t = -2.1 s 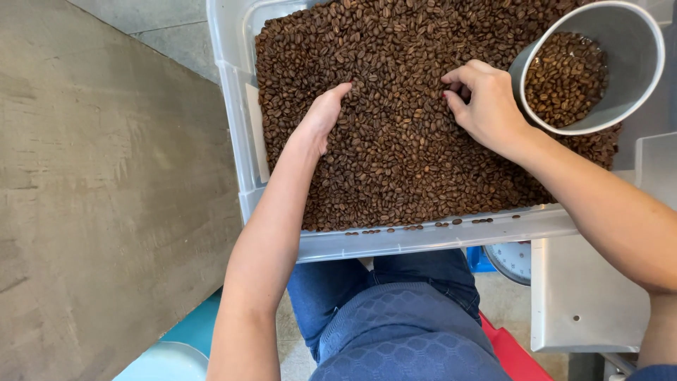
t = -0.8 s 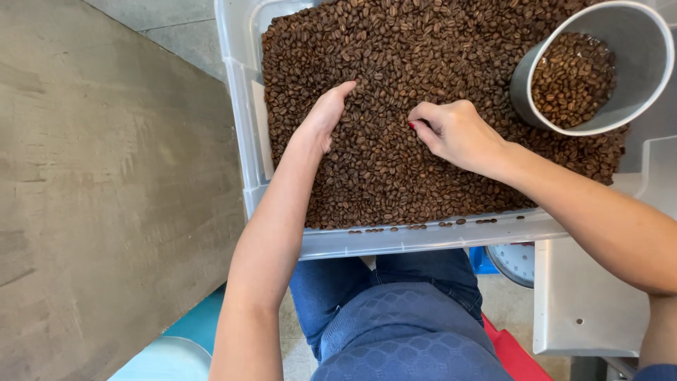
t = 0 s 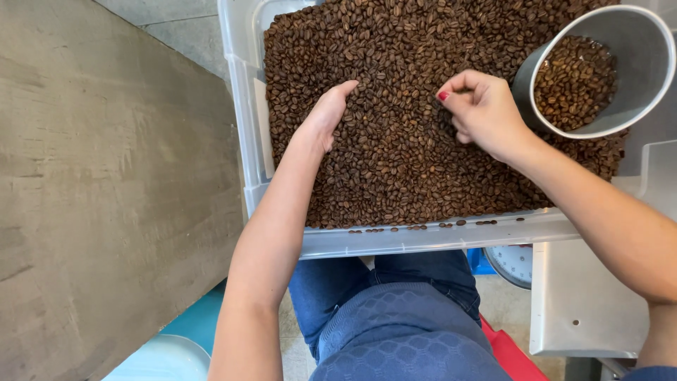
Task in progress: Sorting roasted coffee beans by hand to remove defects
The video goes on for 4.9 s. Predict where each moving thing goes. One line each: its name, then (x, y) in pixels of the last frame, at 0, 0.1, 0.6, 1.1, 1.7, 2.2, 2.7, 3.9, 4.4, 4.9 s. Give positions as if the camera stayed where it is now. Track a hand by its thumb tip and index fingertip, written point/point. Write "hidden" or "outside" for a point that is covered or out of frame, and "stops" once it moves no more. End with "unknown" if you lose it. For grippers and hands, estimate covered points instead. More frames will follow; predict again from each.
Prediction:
small handful of roasted coffee beans: hidden (445, 106) (435, 120) (431, 130) (424, 126) (435, 118) (393, 119) (409, 102) (386, 121) (396, 127)
left hand: (353, 81)/(349, 94) (353, 81)/(348, 94) (356, 82)/(352, 92) (359, 80)/(352, 91) (355, 81)/(347, 94) (355, 81)/(358, 93) (365, 81)/(378, 94) stops
right hand: (443, 98)/(437, 98) (435, 112)/(425, 108) (425, 121)/(421, 119) (425, 135)/(417, 127) (417, 133)/(408, 123) (425, 118)/(418, 124) (382, 121)/(370, 115) (409, 98)/(405, 102) (376, 123)/(365, 117) (392, 98)/(383, 98)

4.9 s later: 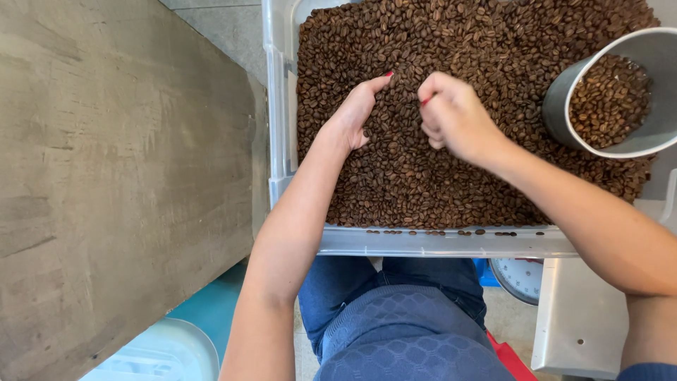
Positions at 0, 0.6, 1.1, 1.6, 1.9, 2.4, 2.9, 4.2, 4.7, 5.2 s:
small handful of roasted coffee beans: (426, 132) (438, 140) (442, 144) (427, 163) (432, 158) (422, 161) (446, 121) (440, 139) (432, 138) (423, 136)
left hand: (394, 77)/(411, 96) (395, 76)/(413, 96) (391, 77)/(403, 93) (394, 76)/(411, 94) (393, 76)/(411, 93) (396, 78)/(405, 93) (393, 80)/(405, 96) (388, 81)/(396, 95) (393, 78)/(402, 95) (396, 78)/(405, 94)
right hand: (426, 103)/(416, 102) (425, 143)/(416, 134) (428, 138)/(426, 142) (419, 166)/(408, 168) (422, 157)/(412, 156) (419, 160)/(411, 159) (438, 125)/(424, 116) (432, 140)/(420, 134) (450, 120)/(437, 134) (417, 135)/(407, 132)

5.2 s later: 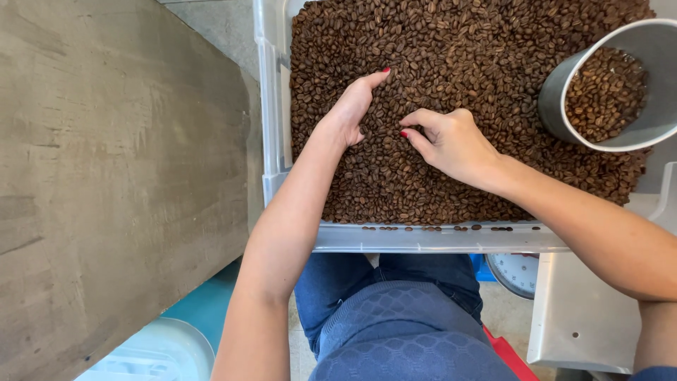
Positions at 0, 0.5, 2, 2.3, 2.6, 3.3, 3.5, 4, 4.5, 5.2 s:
small handful of roasted coffee beans: (419, 130) hidden hidden (441, 86) (437, 85) (428, 114) (425, 114) (448, 111) (434, 104) (416, 120)
right hand: (412, 130)/(402, 126) (445, 118)/(436, 133) (462, 84)/(444, 94) (434, 86)/(422, 79) (432, 81)/(423, 84) (422, 114)/(408, 106) (418, 111)/(408, 105) (437, 96)/(430, 102) (424, 103)/(406, 100) (409, 120)/(402, 109)

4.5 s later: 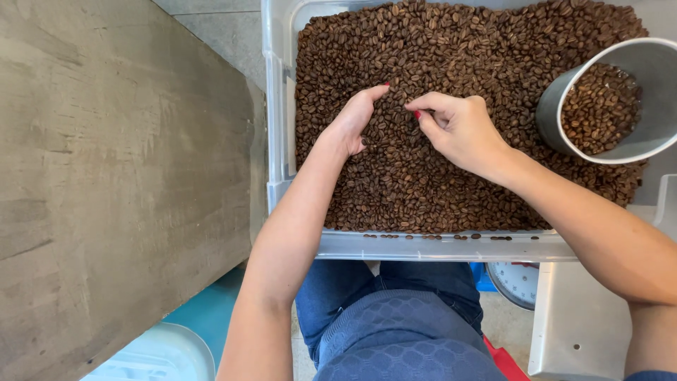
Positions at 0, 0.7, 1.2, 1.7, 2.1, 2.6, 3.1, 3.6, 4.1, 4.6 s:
small handful of roasted coffee beans: (435, 116) (417, 131) (416, 129) hidden hidden hidden hidden hidden hidden hidden
left hand: (390, 88)/(403, 102) (390, 90)/(404, 103) (390, 90)/(404, 102) (388, 81)/(401, 94) (394, 86)/(395, 91) (394, 81)/(386, 90) (395, 86)/(393, 91) (395, 86)/(386, 91) (394, 86)/(395, 94) (394, 86)/(385, 89)
right hand: (426, 115)/(408, 112) (411, 130)/(404, 120) (415, 128)/(407, 123) (560, 48)/(545, 56) (598, 105)/(589, 89) (448, 150)/(438, 142) (448, 140)/(445, 138) (456, 193)/(447, 180) (480, 165)/(471, 177) (446, 194)/(439, 186)

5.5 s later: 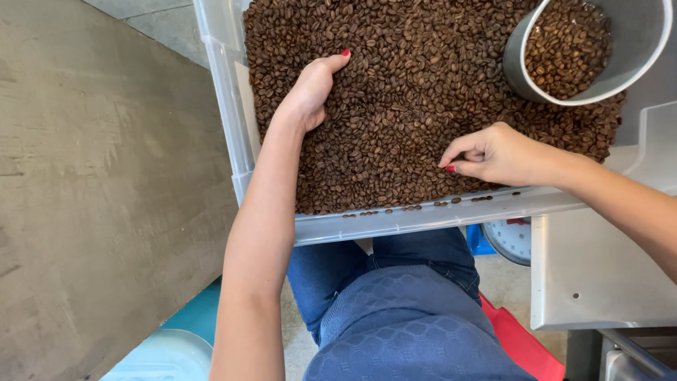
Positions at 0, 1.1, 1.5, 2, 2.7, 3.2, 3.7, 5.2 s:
left hand: (349, 53)/(344, 60) (345, 55)/(342, 66) (349, 51)/(342, 63) (356, 46)/(344, 59) (355, 46)/(341, 59) (360, 44)/(346, 57) (358, 45)/(348, 59) (355, 48)/(342, 62)
right hand: (453, 172)/(443, 173) (452, 109)/(440, 101) (426, 111)/(413, 104) (433, 104)/(423, 99) (440, 106)/(430, 100) (454, 95)/(438, 106) (436, 104)/(424, 99) (420, 111)/(408, 105)

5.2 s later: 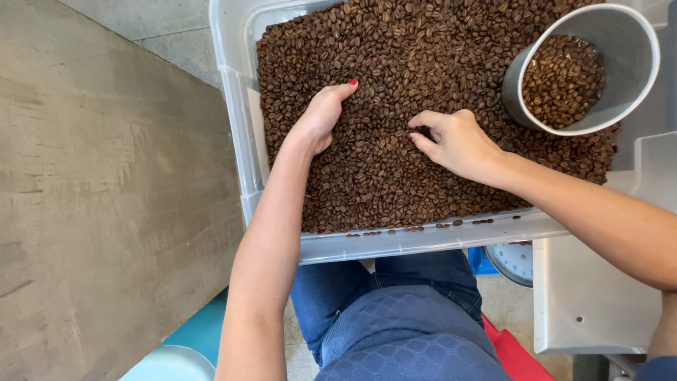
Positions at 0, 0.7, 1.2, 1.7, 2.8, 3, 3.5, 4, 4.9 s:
left hand: (360, 78)/(348, 88) (359, 78)/(361, 88) (356, 80)/(360, 91) (358, 78)/(358, 91) (357, 76)/(367, 94) stops
right hand: (421, 136)/(410, 130) (421, 118)/(417, 127) (427, 113)/(413, 112) (417, 112)/(407, 106) (435, 102)/(422, 114) (421, 102)/(406, 100) (399, 122)/(385, 120) (400, 104)/(392, 101) (388, 109)/(372, 107)

